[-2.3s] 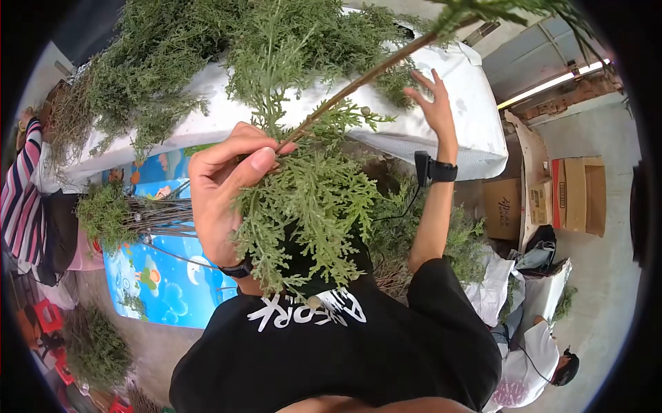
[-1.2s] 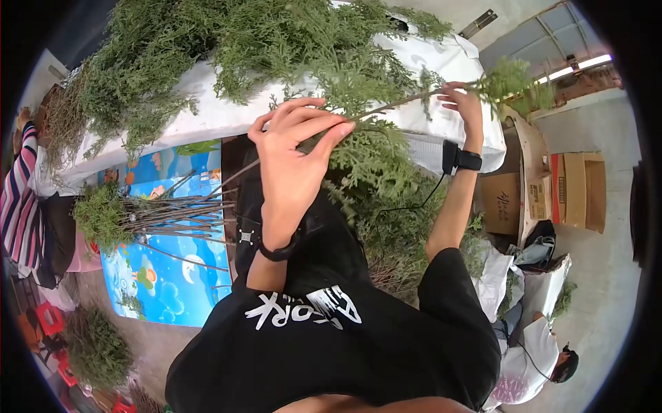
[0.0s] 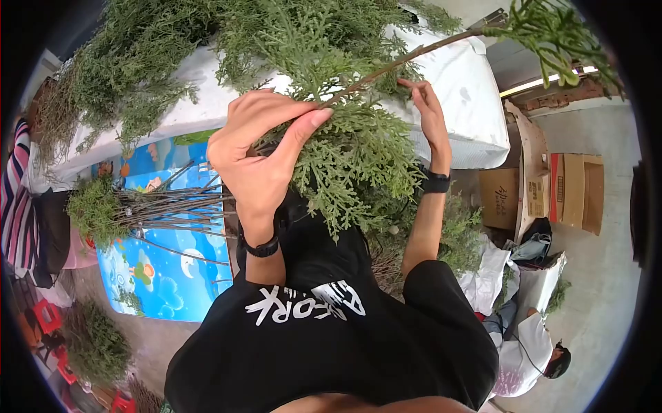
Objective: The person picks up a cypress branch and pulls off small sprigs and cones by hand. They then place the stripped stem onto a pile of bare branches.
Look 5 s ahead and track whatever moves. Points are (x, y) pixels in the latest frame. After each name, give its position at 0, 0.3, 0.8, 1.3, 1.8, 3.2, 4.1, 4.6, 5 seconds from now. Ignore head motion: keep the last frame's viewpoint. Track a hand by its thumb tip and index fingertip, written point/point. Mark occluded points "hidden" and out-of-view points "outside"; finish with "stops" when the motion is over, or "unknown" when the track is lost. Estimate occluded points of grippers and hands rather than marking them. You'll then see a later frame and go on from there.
long leafy cypress branch: (336, 101) (333, 101) (335, 95) (358, 103) (354, 124) (353, 140) (352, 138) (346, 133) (335, 133)
small cypress sprig: hidden (405, 103) (456, 92) (464, 127) (482, 132) (449, 163) (445, 149) (440, 132) (424, 129)
left hand: (317, 112)/(309, 106) (314, 114)/(306, 107) (319, 109)/(312, 102) (335, 114)/(329, 105) (334, 131)/(326, 121) (332, 149)/(324, 136) (322, 154)/(317, 139) (323, 148)/(316, 137) (316, 150)/(309, 138)
right hand: (414, 90)/(410, 92) (412, 123)/(412, 123) (481, 106)/(477, 96) (465, 133)/(461, 115) (475, 139)/(481, 112) (398, 151)/(433, 134) (385, 142)/(430, 109) (380, 135)/(421, 100) (367, 133)/(414, 110)

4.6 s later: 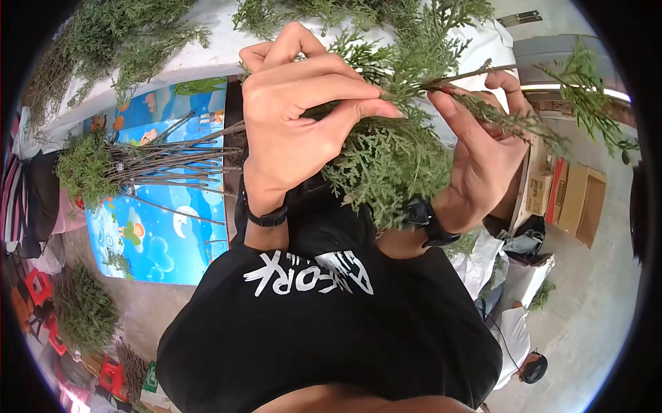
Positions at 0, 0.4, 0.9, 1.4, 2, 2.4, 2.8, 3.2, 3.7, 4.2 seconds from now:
long leafy cypress branch: (401, 93) (392, 90) (384, 92) (381, 98) (406, 77) (431, 89) (459, 97) (513, 111) (540, 8) hidden
small cypress sprig: (502, 117) (490, 109) (475, 107) (464, 133) (488, 123) (462, 161) (494, 142) (538, 151) hidden hidden
left hand: (370, 105)/(368, 90) (364, 104)/(361, 89) (354, 100)/(351, 84) (358, 89)/(358, 83) (356, 75)/(352, 41) (388, 98)/(408, 71) (438, 99)/(449, 89) (492, 109)/(511, 104) unknown
right hand: (441, 102)/(484, 79) (429, 97)/(480, 87) (416, 105)/(462, 66) (400, 114)/(406, 92) (429, 83)/(438, 68) (418, 183)/(445, 103) (463, 74)/(468, 68) (478, 82)/(479, 78) (503, 61)/(506, 60) (535, 31)/(537, 36)

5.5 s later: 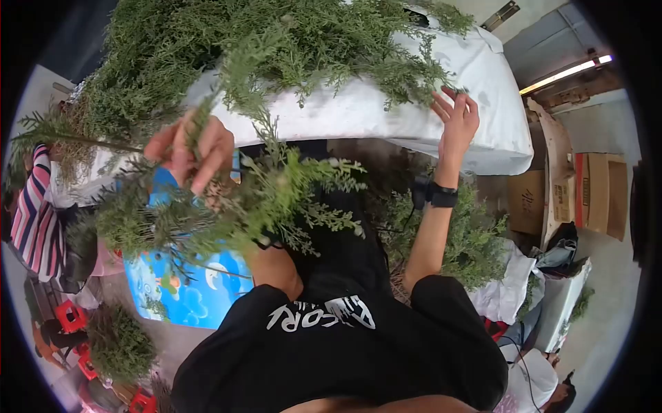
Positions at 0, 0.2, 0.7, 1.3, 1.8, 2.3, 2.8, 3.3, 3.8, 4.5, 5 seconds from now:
long leafy cypress branch: (212, 176) (241, 180) (307, 156) (302, 167) (296, 163) (301, 155) (317, 150) (320, 149) (316, 153) stops
small cypress sprig: (443, 83) (472, 91) (452, 129) (405, 149) (440, 174) (488, 168) (534, 226) (423, 245) (385, 209) (384, 183) (395, 179)
left hand: (169, 173)/(148, 165) (212, 181)/(215, 169) (296, 156)/(304, 144) (306, 170)/(307, 140) (294, 166)/(294, 149) (291, 163)/(296, 143) (300, 155)/(309, 142) (308, 157)/(310, 141) (298, 159)/(303, 146) (297, 163)/(306, 144) (301, 173)/(308, 152)
right hand: (462, 95)/(457, 93) (490, 103)/(483, 99) (476, 122)/(454, 104) (424, 167)/(414, 123) (432, 193)/(468, 96) (498, 171)/(489, 138) (532, 259)/(574, 212) (422, 269)/(423, 220) (389, 192)/(384, 147) (340, 182)/(387, 143) (360, 172)/(392, 144)

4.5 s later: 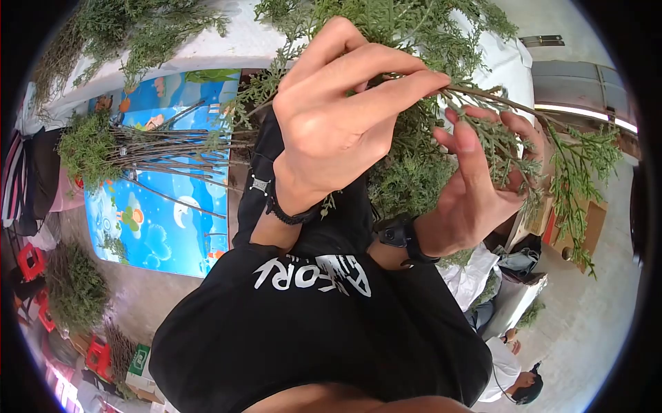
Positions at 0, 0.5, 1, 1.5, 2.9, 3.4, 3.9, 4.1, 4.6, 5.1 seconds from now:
long leafy cypress branch: (434, 87) (435, 91) (433, 89) (437, 95) (440, 108) (425, 75) (422, 81) (404, 70) (391, 70) (315, 45)
small cypress sprig: (499, 147) (501, 147) (504, 148) (499, 150) (500, 164) (476, 117) hidden hidden hidden hidden
left hand: (394, 88)/(434, 73) (397, 100)/(438, 82) (397, 103)/(435, 81) (395, 125)/(437, 90) (403, 135)/(439, 104) (387, 76)/(416, 59) (391, 85)/(399, 64) (386, 74)/(387, 50) (379, 59)/(387, 51) (289, 31)/(303, 30)
right hand: (456, 128)/(505, 112) (466, 126)/(507, 115) (473, 128)/(514, 117) (465, 127)/(498, 115) (455, 142)/(498, 127) (436, 140)/(489, 103) (470, 100)/(480, 95) (463, 99)/(466, 98) (446, 94)/(453, 99) (495, 88)/(487, 88)

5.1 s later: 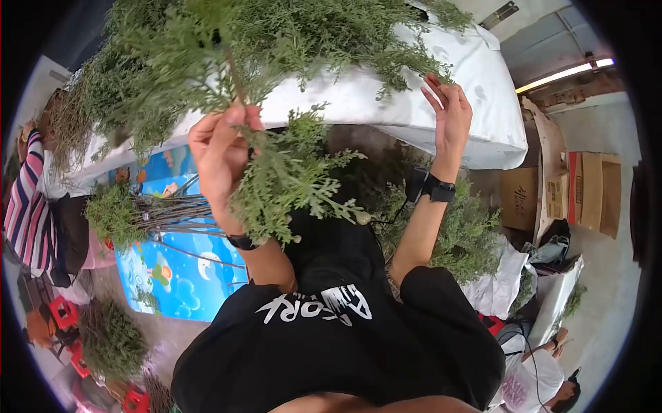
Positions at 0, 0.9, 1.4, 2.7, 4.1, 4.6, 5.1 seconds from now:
long leafy cypress branch: (248, 119) (254, 118) (256, 119) (225, 124) (282, 98) (255, 96) (280, 101)
small cypress sprig: hidden hidden hidden hidden (438, 49) (443, 40) (388, 63)
left hand: (225, 116)/(237, 110) (236, 113)/(247, 106) (237, 115)/(247, 108) (215, 119)/(220, 107) (270, 100)/(274, 99) (242, 102)/(248, 99) (270, 106)/(276, 105)
right hand: (448, 86)/(440, 89) (415, 92)/(427, 71) (387, 87)/(377, 73) (402, 65)/(406, 63) (432, 49)/(422, 42) (438, 37)/(433, 35) (395, 90)/(399, 50)

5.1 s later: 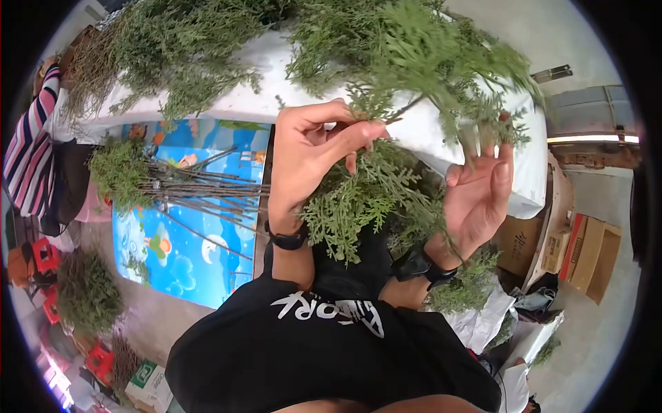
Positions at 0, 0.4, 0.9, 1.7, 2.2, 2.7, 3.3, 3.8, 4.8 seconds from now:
long leafy cypress branch: (385, 126) (398, 142) (429, 170) (441, 198) (438, 201) (436, 199) stops
small cypress sprig: (494, 130) (487, 160) (503, 205) (519, 212) (514, 223) (512, 213) (511, 216) (505, 221) (502, 239)
left hand: (373, 127)/(377, 127) (395, 138)/(390, 138) (428, 169)/(425, 171) (439, 195)/(430, 204) (436, 205)/(431, 205) (435, 204)/(431, 205) (435, 204)/(431, 205) (436, 196)/(431, 201) (438, 202)/(425, 206)
right hand: (498, 163)/(502, 118) (483, 159)/(489, 136) (476, 189)/(499, 157) (480, 205)/(494, 186) (467, 204)/(493, 193) (460, 198)/(481, 186) (461, 200)/(482, 193) (464, 200)/(482, 205) (453, 206)/(476, 211)

